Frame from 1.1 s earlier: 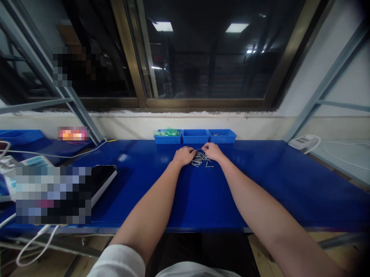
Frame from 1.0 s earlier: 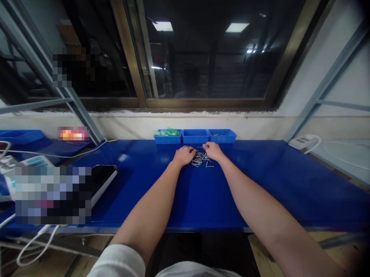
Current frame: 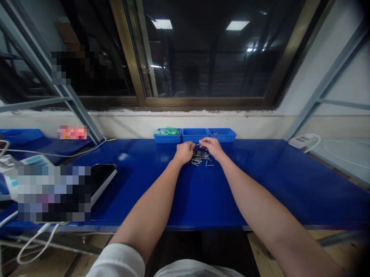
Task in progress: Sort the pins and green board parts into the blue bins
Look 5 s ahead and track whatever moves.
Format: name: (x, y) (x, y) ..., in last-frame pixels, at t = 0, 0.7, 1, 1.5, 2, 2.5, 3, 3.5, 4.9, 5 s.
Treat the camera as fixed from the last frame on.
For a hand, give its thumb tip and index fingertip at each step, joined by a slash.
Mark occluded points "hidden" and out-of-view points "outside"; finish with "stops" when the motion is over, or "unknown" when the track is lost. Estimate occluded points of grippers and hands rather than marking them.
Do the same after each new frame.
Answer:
left hand: (194, 145)/(194, 149) (189, 144)/(189, 147) (191, 146)/(190, 147) (192, 147)/(191, 149) (193, 147)/(191, 150) (200, 152)/(200, 150) (197, 150)/(198, 149) (196, 150)/(198, 149) (194, 144)/(196, 146) (195, 144)/(196, 146)
right hand: (200, 141)/(200, 144) (219, 132)/(220, 130) (213, 139)/(211, 139) (201, 151)/(201, 151) (200, 152)/(200, 154) (203, 152)/(201, 155) (203, 153)/(200, 153) (202, 150)/(201, 152) (201, 141)/(201, 143) (202, 141)/(202, 143)

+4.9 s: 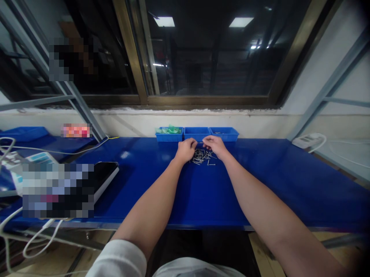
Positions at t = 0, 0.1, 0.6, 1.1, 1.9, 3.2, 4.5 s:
small bunch of metal pins: (201, 143) (202, 143) (215, 146) hidden hidden hidden hidden
left hand: (196, 143)/(198, 145) (196, 143)/(198, 145) (190, 142)/(189, 142) (196, 147)/(192, 147) (197, 147)/(193, 147) (189, 140)/(191, 140) (206, 137)/(205, 135)
right hand: (203, 140)/(203, 142) (204, 140)/(204, 142) (217, 131)/(216, 141) unknown

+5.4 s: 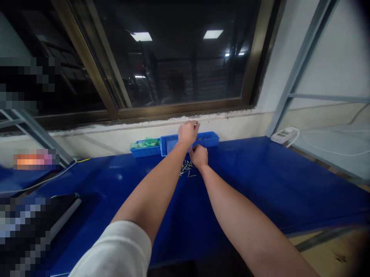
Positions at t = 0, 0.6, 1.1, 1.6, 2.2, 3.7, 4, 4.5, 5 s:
small bunch of metal pins: hidden hidden hidden hidden hidden (185, 160) (182, 156) (191, 149) (198, 142)
left hand: (198, 125)/(197, 124) (177, 156)/(179, 152) (174, 149)/(177, 146) (177, 147)/(176, 146) (162, 154)/(158, 144) (174, 159)/(177, 156) (176, 158)/(178, 159) (169, 156)/(170, 154) (171, 157)/(171, 155)
right hand: (192, 149)/(193, 150) (191, 147)/(191, 152) (191, 143)/(191, 147) (196, 141)/(191, 146) (193, 152)/(200, 140) (185, 160)/(185, 162) (182, 157)/(181, 157) unknown

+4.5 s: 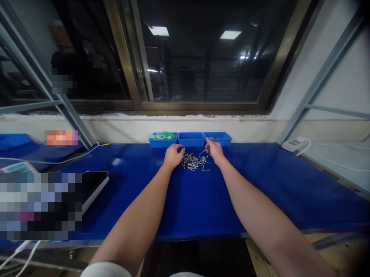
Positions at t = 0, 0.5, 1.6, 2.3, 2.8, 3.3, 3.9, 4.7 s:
small bunch of metal pins: (204, 145) (212, 140) hidden hidden hidden hidden hidden hidden
left hand: (184, 149)/(184, 147) (185, 151)/(185, 149) (195, 154)/(195, 150) (193, 152)/(192, 153) (194, 152)/(192, 151) (186, 148)/(186, 147) (191, 153)/(189, 150) (192, 154)/(194, 150)

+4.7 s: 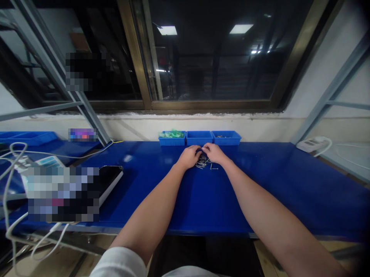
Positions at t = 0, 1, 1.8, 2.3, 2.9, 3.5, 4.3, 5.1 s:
left hand: (201, 152)/(202, 149) (199, 148)/(199, 152) (195, 144)/(195, 148) (192, 146)/(192, 147) (206, 161)/(201, 151) (209, 164)/(203, 152) (202, 152)/(203, 150) (199, 149)/(200, 150)
right hand: (202, 149)/(202, 151) (201, 150)/(202, 148) (207, 141)/(208, 150) (218, 134)/(210, 137) (209, 154)/(214, 155) (204, 151)/(203, 152) (204, 149)/(203, 146) (206, 145)/(203, 148)

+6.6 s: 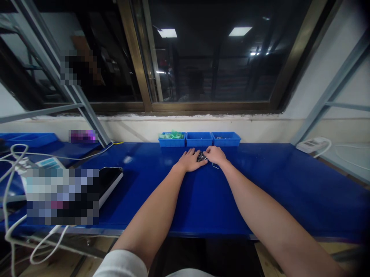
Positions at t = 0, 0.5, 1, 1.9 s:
small bunch of metal pins: hidden (206, 154) (202, 150) (205, 140)
left hand: (207, 162)/(200, 150) (208, 163)/(201, 152) (201, 152)/(201, 150) (191, 146)/(189, 146)
right hand: (204, 152)/(206, 154) (206, 154)/(206, 156) (202, 149)/(201, 151) (214, 136)/(207, 142)

